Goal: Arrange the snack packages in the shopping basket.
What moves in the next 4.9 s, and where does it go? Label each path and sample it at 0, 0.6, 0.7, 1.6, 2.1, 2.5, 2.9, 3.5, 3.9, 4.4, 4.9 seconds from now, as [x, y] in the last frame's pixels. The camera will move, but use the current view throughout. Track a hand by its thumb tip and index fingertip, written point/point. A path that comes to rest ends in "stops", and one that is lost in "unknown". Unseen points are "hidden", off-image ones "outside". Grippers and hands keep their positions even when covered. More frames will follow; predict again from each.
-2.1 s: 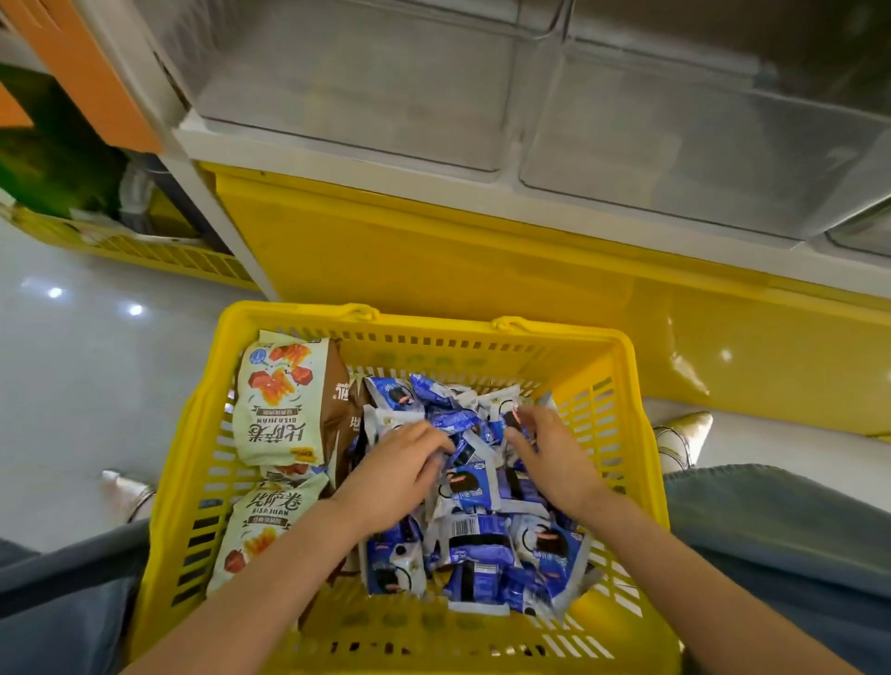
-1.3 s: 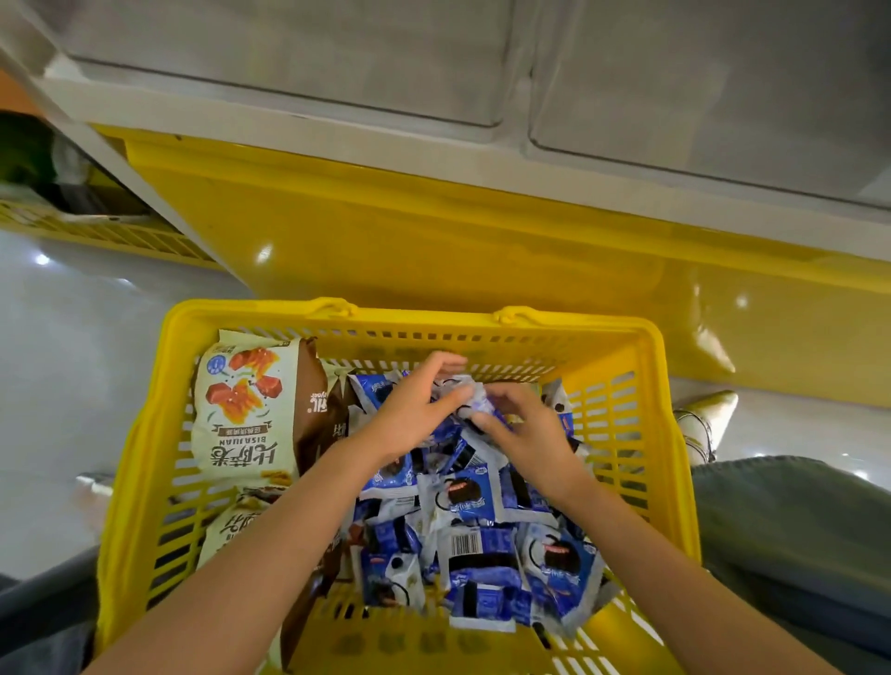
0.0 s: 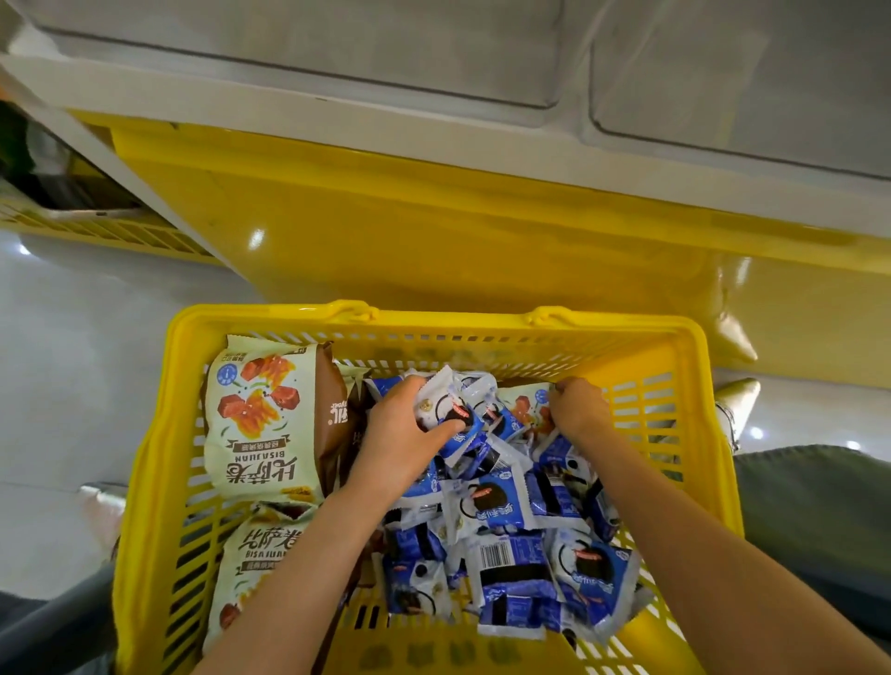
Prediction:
green and brown pizza roll snack bag: [526, 409] [528, 410] [526, 412] [518, 456] [320, 597] [258, 611] [248, 612] [245, 604] stops
bunch of small blue and white cookie packets: [490, 508] [492, 508] [494, 507] [482, 599] [482, 599] [482, 599] [482, 599] [482, 527] [497, 517] [511, 514] [494, 508]
left hand: [460, 418]/[436, 375] [452, 414]/[428, 377] [453, 415]/[429, 374] [551, 501]/[501, 385] [183, 566]/[232, 530] [136, 549]/[158, 502] [129, 543]/[158, 517] [514, 540]/[480, 470] [511, 504]/[478, 466] [507, 385]/[485, 354] [516, 529]/[504, 463]
right hand: [552, 390]/[556, 399] [547, 391]/[556, 408] [548, 394]/[557, 420] [549, 468]/[547, 459] [292, 638]/[345, 528] [234, 612]/[273, 542] [244, 617]/[277, 529] [503, 565]/[537, 457] [526, 497]/[523, 477] [557, 379]/[572, 418] [539, 527]/[545, 472]

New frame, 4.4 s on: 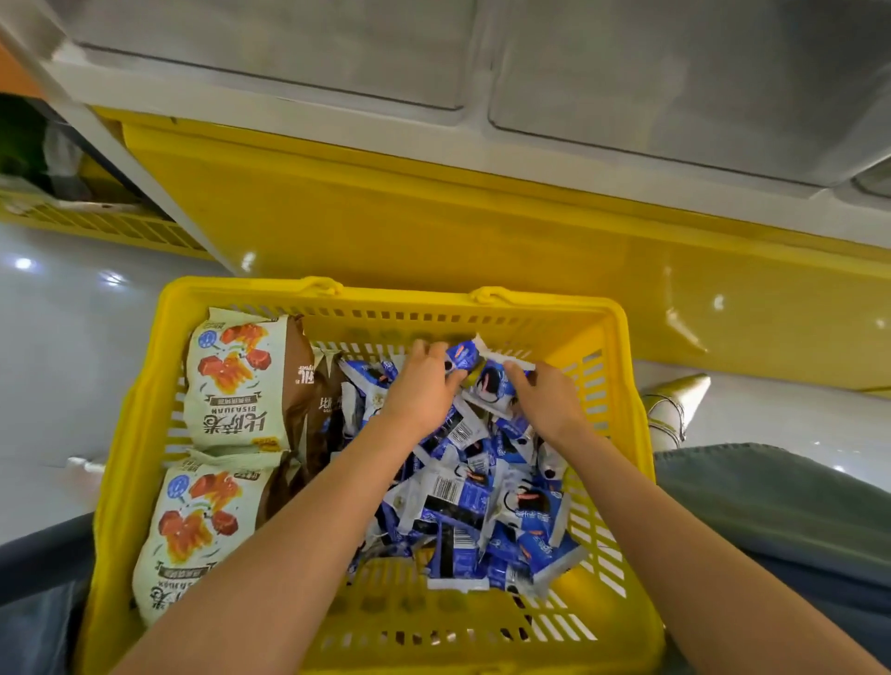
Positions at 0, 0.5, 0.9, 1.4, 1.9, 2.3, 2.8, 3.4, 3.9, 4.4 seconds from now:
bunch of small blue and white cookie packets: [459, 473] [446, 471] [448, 472] [445, 483] [445, 476] [453, 469] [449, 458] [448, 466] [451, 469] [451, 447]
left hand: [461, 363]/[445, 337] [466, 490]/[460, 435] [475, 525]/[451, 469] [446, 511]/[438, 469] [430, 461]/[424, 435] [441, 389]/[427, 372] [428, 485]/[427, 453] [436, 503]/[428, 491] [418, 409]/[410, 410] [451, 484]/[452, 478]
right hand: [507, 358]/[519, 392] [487, 489]/[497, 444] [506, 495]/[512, 470] [489, 560]/[544, 471] [489, 569]/[501, 501] [483, 396]/[511, 361] [435, 544]/[442, 456] [460, 568]/[469, 486] [503, 377]/[540, 355] [509, 481]/[501, 457]

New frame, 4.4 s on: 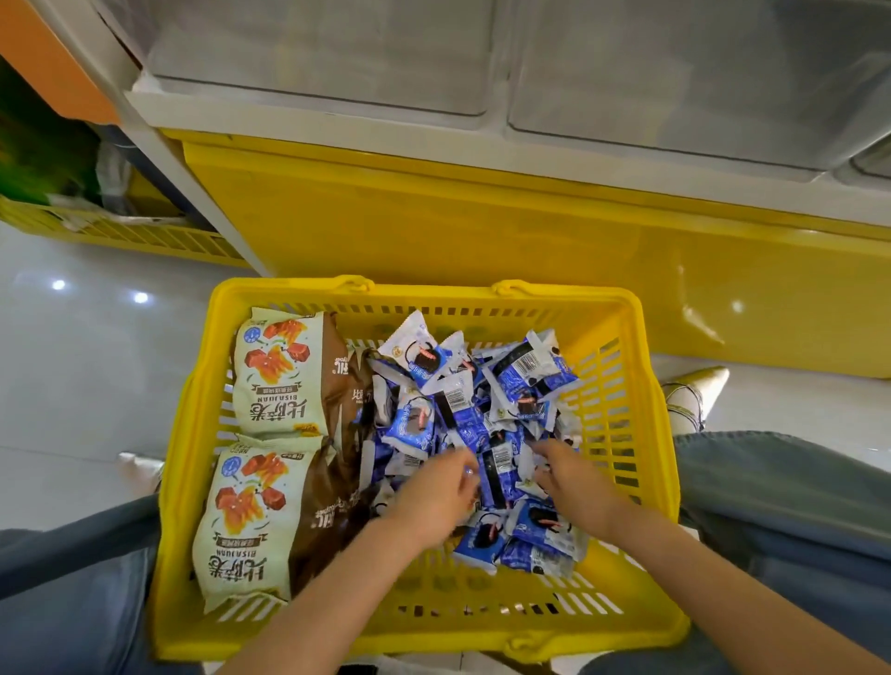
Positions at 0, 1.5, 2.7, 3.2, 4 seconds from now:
green and brown pizza roll snack bag: [456, 510] [456, 510] [456, 510] [456, 504] [477, 506]
bunch of small blue and white cookie packets: [476, 434] [469, 433] [448, 436] [458, 427] [463, 419]
left hand: [477, 469]/[478, 465] [466, 471]/[443, 450] [400, 373]/[381, 360] [414, 406]/[392, 385] [435, 455]/[404, 412]
right hand: [533, 468]/[524, 445] [511, 569]/[521, 497] [479, 395]/[476, 377] [476, 514]/[474, 483] [479, 510]/[491, 507]

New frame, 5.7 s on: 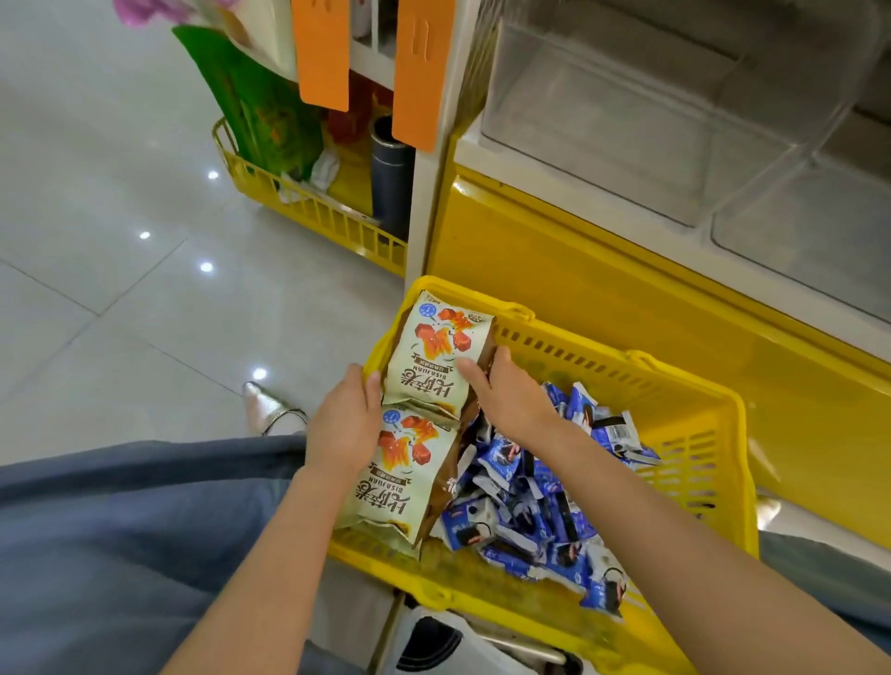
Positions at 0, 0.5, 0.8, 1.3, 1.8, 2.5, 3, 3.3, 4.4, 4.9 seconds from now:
green and brown pizza roll snack bag: hidden hidden hidden [595, 560] [569, 536] [591, 544] [630, 494] [576, 475] [381, 472] [381, 472]
bunch of small blue and white cookie packets: [540, 494] [562, 474] [541, 474] [536, 478] [538, 473] [546, 465] [566, 562] [566, 562] [556, 486] [530, 489]
left hand: [376, 366]/[372, 388] [551, 455]/[559, 443] [558, 526]/[538, 502] [574, 518]/[541, 495] [537, 516]/[511, 487] [529, 496]/[524, 460] [622, 516]/[593, 442] [536, 440]/[537, 435] [555, 404]/[555, 373] [549, 436]/[515, 382]
right hand: [460, 356]/[483, 360] [609, 539]/[617, 527] [603, 538]/[612, 538] [603, 547]/[597, 551] [581, 554]/[587, 540] [607, 532]/[604, 531] [663, 471]/[660, 450] [567, 473]/[557, 441] [591, 432]/[612, 424] [545, 417]/[586, 400]

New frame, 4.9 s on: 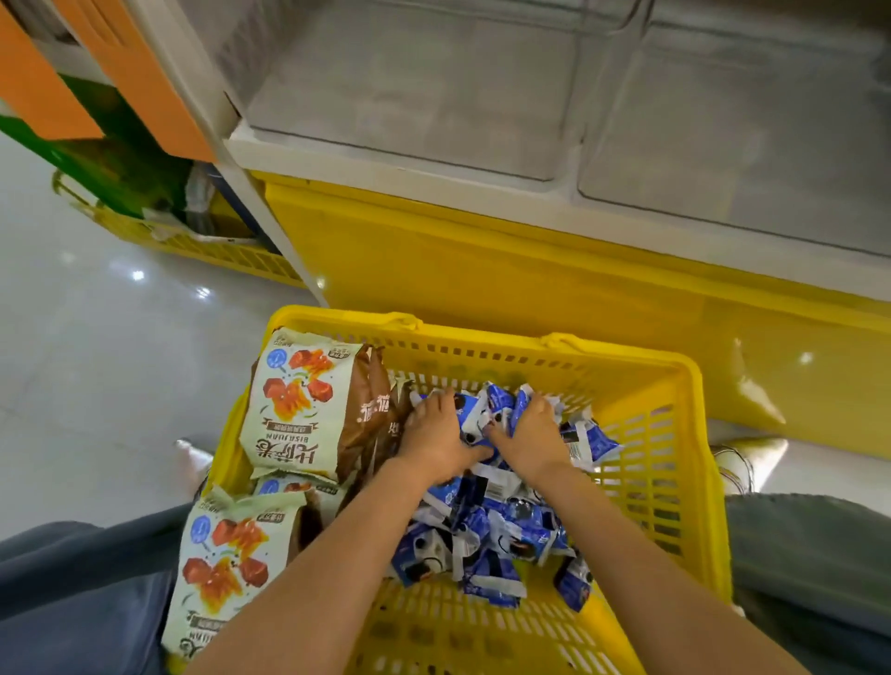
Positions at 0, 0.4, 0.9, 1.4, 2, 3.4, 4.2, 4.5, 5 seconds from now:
left hand: [490, 442]/[448, 385] [463, 408]/[458, 409] [486, 573]/[488, 539] [503, 489]/[497, 450] [502, 475]/[498, 485] [475, 483]/[433, 422] [536, 482]/[544, 457] [442, 482]/[435, 456] [461, 517]/[430, 469]
right hand: [484, 422]/[534, 386] [537, 434]/[562, 407] [567, 587]/[552, 539] [548, 458]/[565, 413] [560, 500]/[575, 475] [473, 451]/[489, 406] [559, 485]/[578, 443] [493, 520]/[496, 463] [455, 551]/[467, 457]

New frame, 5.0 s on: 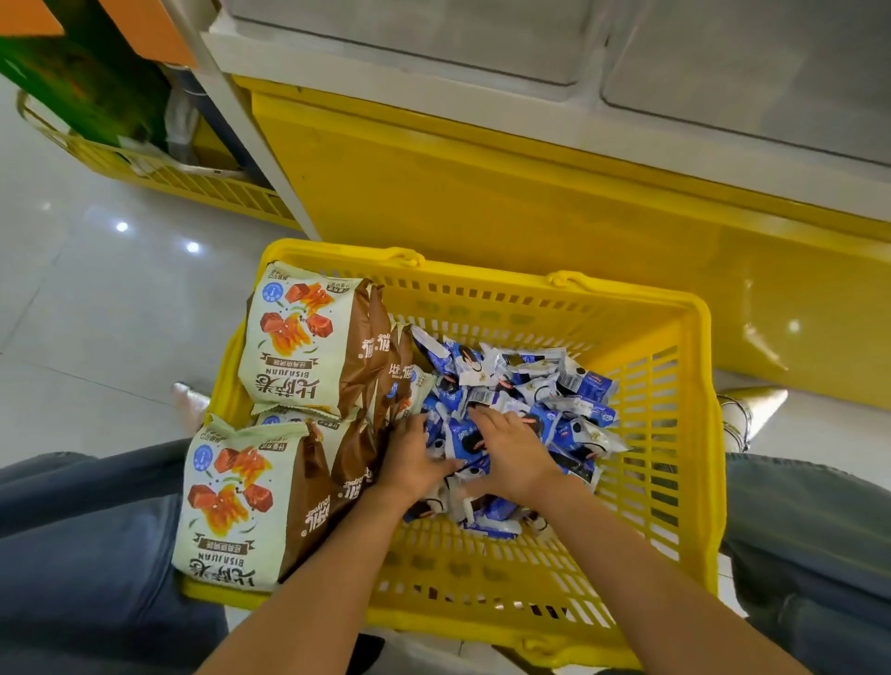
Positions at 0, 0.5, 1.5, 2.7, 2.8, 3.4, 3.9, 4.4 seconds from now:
bunch of small blue and white cookie packets: [504, 429] [503, 434] [509, 440] [510, 444] [513, 446] [522, 447] stops
left hand: [460, 458]/[429, 413] [462, 463]/[438, 424] [461, 487]/[454, 441] [465, 444]/[457, 447] [488, 416]/[480, 420] [539, 390]/[537, 353] [459, 412]/[439, 393] [447, 379]/[449, 393]
right hand: [454, 488]/[466, 401] [477, 453]/[470, 425] [517, 510]/[510, 467] [496, 465]/[514, 407] [520, 439]/[551, 383] [549, 393]/[569, 345] [461, 393]/[473, 346] [468, 372]/[477, 341]

